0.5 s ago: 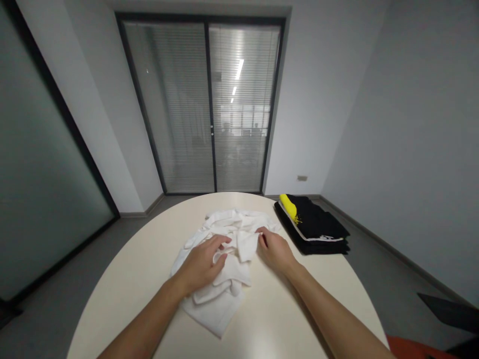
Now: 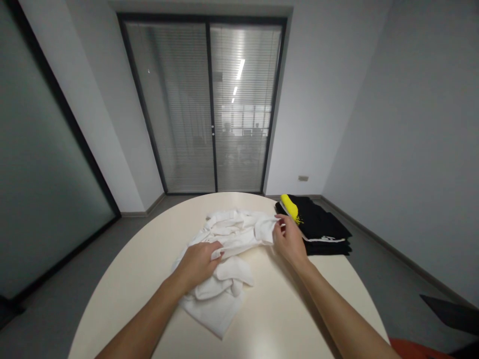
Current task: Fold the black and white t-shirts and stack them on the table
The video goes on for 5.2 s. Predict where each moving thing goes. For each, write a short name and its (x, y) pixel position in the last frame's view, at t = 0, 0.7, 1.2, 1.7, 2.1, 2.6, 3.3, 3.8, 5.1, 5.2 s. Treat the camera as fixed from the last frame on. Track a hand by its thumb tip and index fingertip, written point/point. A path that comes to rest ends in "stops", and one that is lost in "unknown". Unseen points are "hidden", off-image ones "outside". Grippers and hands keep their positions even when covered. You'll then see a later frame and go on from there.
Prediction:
white t-shirt: (226, 255) (230, 256) (230, 258) (232, 256) (230, 253) (232, 277) (227, 285) (227, 282) (226, 251) (226, 251)
left hand: (219, 254)/(223, 255) (229, 275)/(236, 253) (222, 259)/(224, 248) (210, 246)/(207, 236) (187, 237)/(178, 241) (212, 259)/(214, 242) (212, 251)/(205, 246) (215, 248)/(211, 235) (220, 215)/(211, 207) (220, 214)/(211, 207)
right hand: (276, 225)/(274, 217) (278, 225)/(275, 222) (241, 271)/(237, 247) (264, 239)/(259, 231) (286, 230)/(280, 233) (257, 262)/(250, 236) (253, 265)/(253, 261) (257, 255)/(251, 241) (236, 217)/(245, 208) (237, 216)/(245, 208)

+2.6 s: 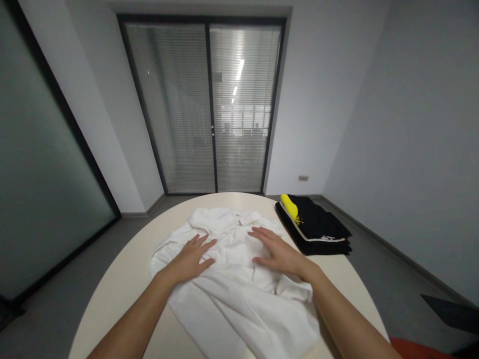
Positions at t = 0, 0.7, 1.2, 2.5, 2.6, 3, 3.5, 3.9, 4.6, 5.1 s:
white t-shirt: (232, 277) (227, 285) (227, 282) (226, 252) (227, 252) (226, 252) (228, 267) (227, 274) (228, 268) (225, 268)
left hand: (212, 260)/(215, 242) (212, 251)/(206, 247) (215, 249)/(211, 236) (220, 215)/(211, 207) (220, 214)/(211, 207) (207, 208)/(206, 206) (202, 223)/(197, 224) (204, 236)/(198, 228) (198, 219)/(200, 221) (182, 226)/(187, 224)
right hand: (257, 262)/(250, 237) (253, 266)/(253, 261) (257, 255)/(251, 241) (236, 217)/(245, 208) (237, 217)/(245, 208) (244, 212)/(252, 204) (254, 223)/(255, 216) (255, 234)/(259, 222) (253, 230)/(256, 220) (257, 226)/(258, 219)

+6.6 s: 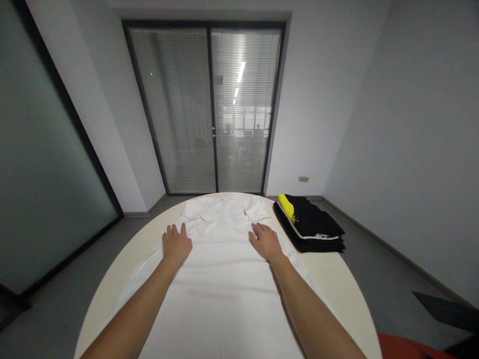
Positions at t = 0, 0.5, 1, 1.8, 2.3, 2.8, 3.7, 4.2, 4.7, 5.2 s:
white t-shirt: (220, 268) (219, 270) (220, 269) (214, 271) (214, 268) (214, 269) (213, 264) (215, 257) stops
left hand: (187, 238)/(184, 225) (192, 245)/(187, 231) (198, 238)/(187, 231) (191, 239)/(181, 229) (192, 235)/(181, 230) (190, 231)/(182, 224) (223, 236)/(221, 224) unknown
right hand: (251, 232)/(252, 225) (248, 240)/(253, 227) (245, 248)/(254, 232) (240, 247)/(251, 232) (236, 247)/(249, 232) (240, 244)/(249, 231) (241, 243)/(250, 238) (266, 214)/(267, 216) (272, 208)/(271, 207) (254, 222)/(254, 220)

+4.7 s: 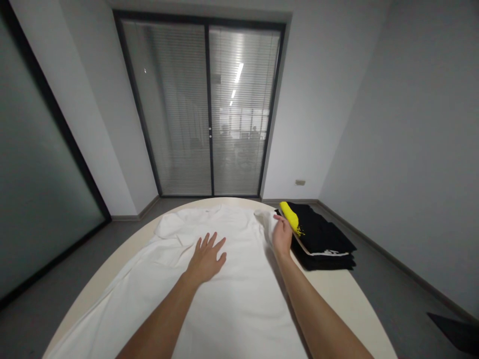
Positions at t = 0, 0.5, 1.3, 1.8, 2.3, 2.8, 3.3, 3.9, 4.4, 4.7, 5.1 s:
left hand: (223, 255)/(224, 239) (223, 254)/(225, 240) (226, 257)/(227, 239) (226, 256)/(226, 239) (223, 257)/(233, 241) (241, 276)/(254, 260) (242, 277)/(250, 256) (243, 274)/(246, 251) (244, 278)/(251, 257) stops
right hand: (276, 220)/(273, 218) (255, 234)/(255, 233) (246, 228)/(253, 224) (243, 216)/(243, 216) (260, 228)/(264, 231) (262, 225)/(263, 226) (249, 224)/(252, 217) (237, 232)/(242, 222) (248, 228)/(251, 220) (248, 228)/(253, 220) (260, 227)/(260, 224)

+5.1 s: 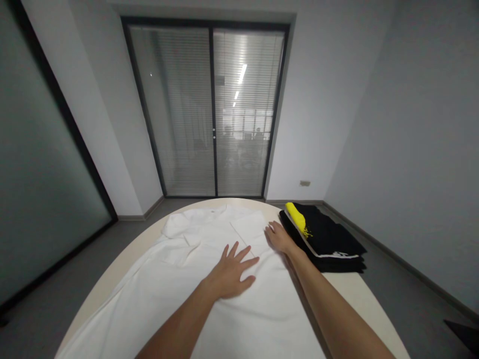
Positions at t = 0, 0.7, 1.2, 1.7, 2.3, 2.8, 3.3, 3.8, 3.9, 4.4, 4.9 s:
white t-shirt: (215, 277) (216, 283) (213, 283) (209, 283) (205, 284) (201, 286) (198, 286) (197, 288) (196, 288) (196, 286) (189, 282)
left hand: (252, 280)/(259, 259) (252, 279)/(255, 257) (251, 279)/(255, 257) (245, 268)/(250, 255) (239, 251)/(243, 246) (237, 247)/(239, 246) (232, 249)/(231, 244) (223, 246)/(227, 239) (222, 248)/(226, 241) (220, 247)/(223, 240) (221, 249)/(218, 241)
right hand: (265, 227)/(266, 225) (274, 243)/(277, 242) (268, 249)/(266, 235) (259, 262)/(252, 240) (255, 290)/(256, 276) (243, 294)/(247, 283) (238, 318)/(230, 296) (238, 322)/(229, 312) (244, 316)/(236, 311) (250, 264)/(247, 252) (231, 229)/(226, 226)

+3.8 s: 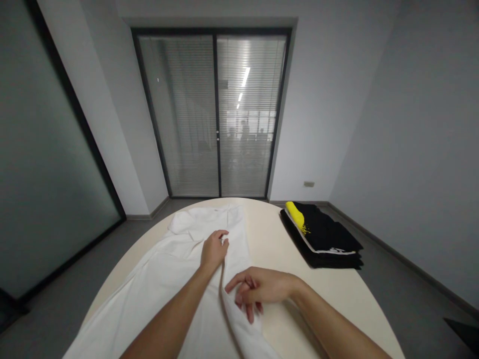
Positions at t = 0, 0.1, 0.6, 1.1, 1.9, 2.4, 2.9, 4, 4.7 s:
white t-shirt: (200, 277) (200, 278) (199, 277) (193, 274) (194, 270) (195, 271) (199, 270) (217, 276) (216, 285)
left hand: (225, 241)/(229, 235) (224, 243)/(227, 237) (222, 242)/(225, 236) (223, 244)/(221, 237) (218, 239)/(215, 232) (215, 244)/(216, 232) (225, 240)/(224, 232) (245, 293)/(253, 267) (249, 285)/(259, 266)
right hand: (237, 305)/(228, 298) (242, 301)/(235, 298) (249, 258)/(247, 247) (232, 225)/(228, 223) (227, 211)/(230, 213) (238, 217)/(238, 213) (242, 231)/(247, 231) (262, 248)/(271, 252) (266, 259)/(278, 268)

